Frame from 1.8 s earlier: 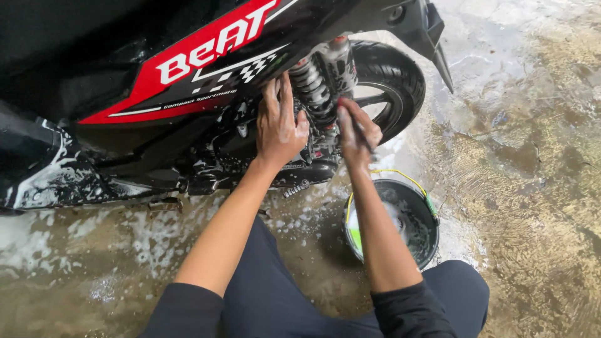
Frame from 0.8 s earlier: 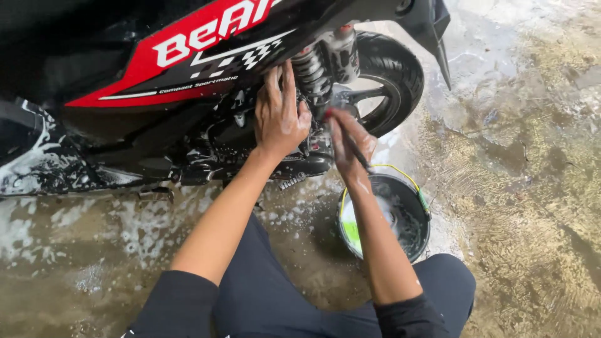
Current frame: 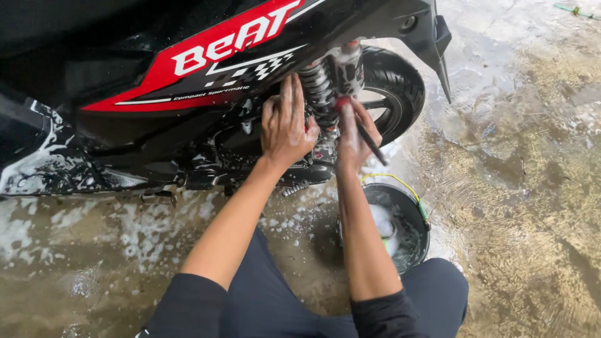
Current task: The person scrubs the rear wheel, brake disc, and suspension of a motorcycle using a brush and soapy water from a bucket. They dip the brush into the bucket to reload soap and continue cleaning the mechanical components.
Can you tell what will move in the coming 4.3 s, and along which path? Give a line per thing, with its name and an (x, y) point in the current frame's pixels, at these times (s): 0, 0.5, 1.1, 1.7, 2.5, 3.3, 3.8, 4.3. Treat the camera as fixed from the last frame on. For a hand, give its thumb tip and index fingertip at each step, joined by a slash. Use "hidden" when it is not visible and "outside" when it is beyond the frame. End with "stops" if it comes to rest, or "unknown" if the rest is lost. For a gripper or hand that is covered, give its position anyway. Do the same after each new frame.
black detailing brush with red collar: (362, 130) (361, 131) (337, 155) (340, 143) (349, 135) (364, 123) (337, 114) (362, 139)
left hand: (312, 115)/(299, 76) (312, 117)/(297, 76) (309, 115)/(298, 75) (310, 126)/(299, 76) (305, 114)/(293, 75) (288, 105)/(288, 85) (291, 105)/(289, 94) (300, 109)/(299, 81)
right hand: (345, 107)/(351, 102) (336, 110)/(341, 106) (327, 130)/(326, 124) (325, 118)/(327, 108) (332, 105)/(333, 95) (339, 95)/(341, 86) (308, 98)/(310, 92) (345, 117)/(348, 115)

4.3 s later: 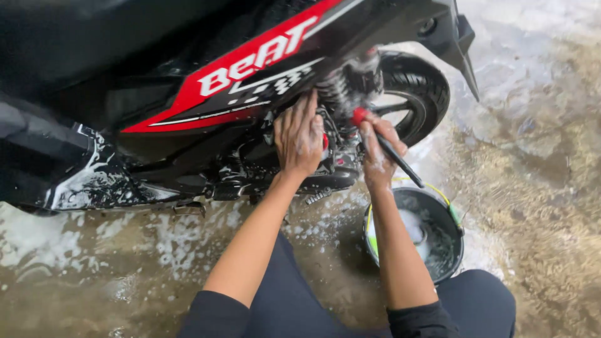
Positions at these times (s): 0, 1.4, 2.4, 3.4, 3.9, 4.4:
black detailing brush with red collar: (383, 144) (360, 182) (365, 170) (362, 183) (379, 169) (363, 182)
left hand: (318, 117)/(316, 90) (329, 128)/(316, 93) (343, 161)/(352, 152) (353, 159)/(361, 148) stops
right hand: (364, 122)/(368, 120) (356, 164)/(358, 159) (357, 162)/(359, 155) (358, 163)/(361, 157) (363, 167)/(359, 161) (351, 166)/(352, 159)

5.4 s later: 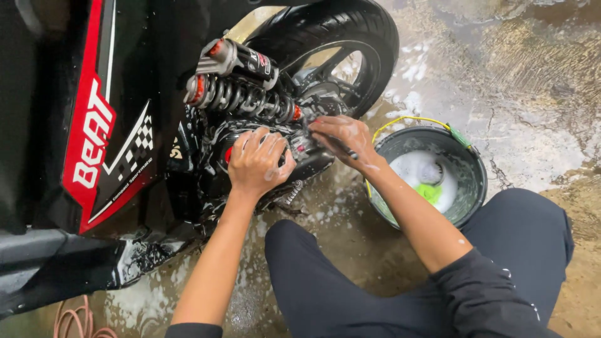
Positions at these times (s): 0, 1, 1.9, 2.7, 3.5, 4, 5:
black detailing brush with red collar: (332, 141) (333, 107) (331, 122) (338, 139) (327, 127) (333, 118) (319, 111)
left hand: (288, 151)/(284, 144) (291, 152)/(287, 148) (296, 158)/(291, 153) stops
right hand: (316, 133)/(313, 127) (315, 101)/(313, 95) (313, 118)/(309, 113) (322, 134)/(316, 128) (315, 123)/(312, 119) (311, 111)/(308, 101) (296, 107)/(294, 102)

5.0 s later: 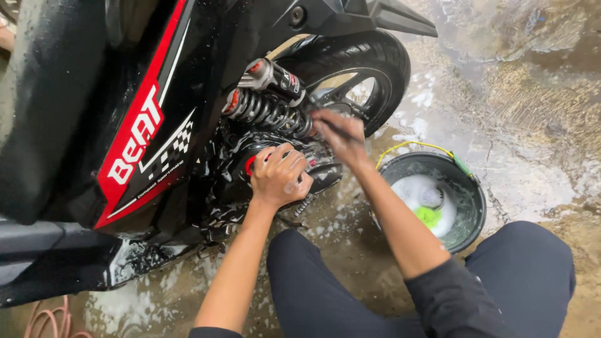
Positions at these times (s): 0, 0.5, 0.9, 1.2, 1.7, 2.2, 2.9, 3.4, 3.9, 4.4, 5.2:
black detailing brush with red collar: (335, 129) (343, 138) (339, 165) (379, 171) (391, 159) (372, 165) (337, 168) (351, 167) (354, 100) (348, 134) (351, 134)
left hand: (301, 170)/(305, 167) (302, 171)/(306, 167) (301, 168)/(304, 167) (301, 164)/(305, 163) (328, 183)/(333, 178) (360, 225)/(360, 193) (350, 227)/(346, 215) (340, 209)/(334, 188) (351, 180)/(336, 153) (335, 168)/(330, 151) (345, 160)/(331, 145)
right hand: (314, 123)/(312, 118) (328, 134)/(327, 129) (328, 152)/(324, 149) (349, 162)/(349, 158) (364, 155)/(369, 150) (342, 165)/(343, 154) (319, 168)/(319, 164) (326, 163)/(327, 156) (330, 117)/(335, 114) (341, 147)/(338, 140) (342, 143)/(339, 137)

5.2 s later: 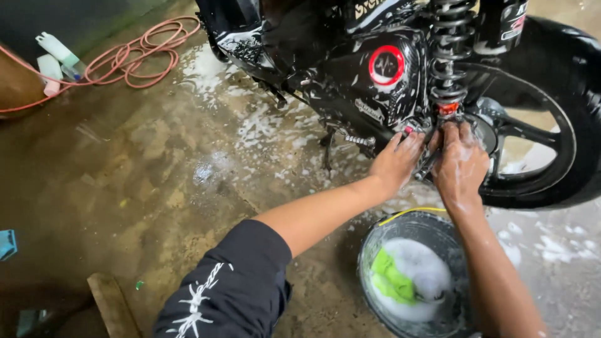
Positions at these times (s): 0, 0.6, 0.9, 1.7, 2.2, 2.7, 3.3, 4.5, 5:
black detailing brush with red collar: (454, 139) (504, 214) (421, 254) (563, 330) (567, 320) (529, 290) (590, 216) (490, 106) (525, 136)
dark bucket with yellow handle: (423, 277) (419, 274) (422, 280) (530, 297) (553, 316) (541, 312) (556, 302) stops
left hand: (414, 165)/(424, 143) (405, 230)/(405, 227) (390, 280)/(390, 276) (482, 303)/(513, 293) (530, 304)/(526, 299) (514, 296)/(504, 290) (500, 160)/(503, 147) (479, 137)/(467, 108) (478, 138)/(465, 107)
right hand: (437, 134)/(444, 129) (461, 220)/(462, 225) (416, 254)/(422, 252) outside/(569, 328) (556, 324)/(563, 313) (533, 297)/(530, 295) (552, 207)/(546, 200) (478, 97)/(481, 93) (502, 130)/(503, 122)

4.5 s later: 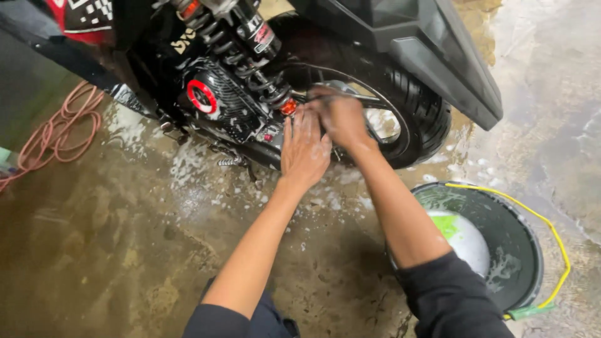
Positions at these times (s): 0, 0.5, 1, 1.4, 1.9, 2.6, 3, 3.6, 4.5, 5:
black detailing brush with red collar: (329, 105) (364, 124) (336, 93) (333, 124) (352, 149) (344, 123) (340, 111) (375, 147) (373, 175) (343, 171)
right hand: (313, 102)/(317, 96) (342, 126)/(344, 116) (320, 102)/(323, 95) (322, 122)/(321, 113) (333, 131)/(338, 122) (320, 112)/(327, 106) (314, 108)/(322, 101) (356, 139)/(360, 133) (352, 158)/(355, 154) (338, 144)/(343, 140)

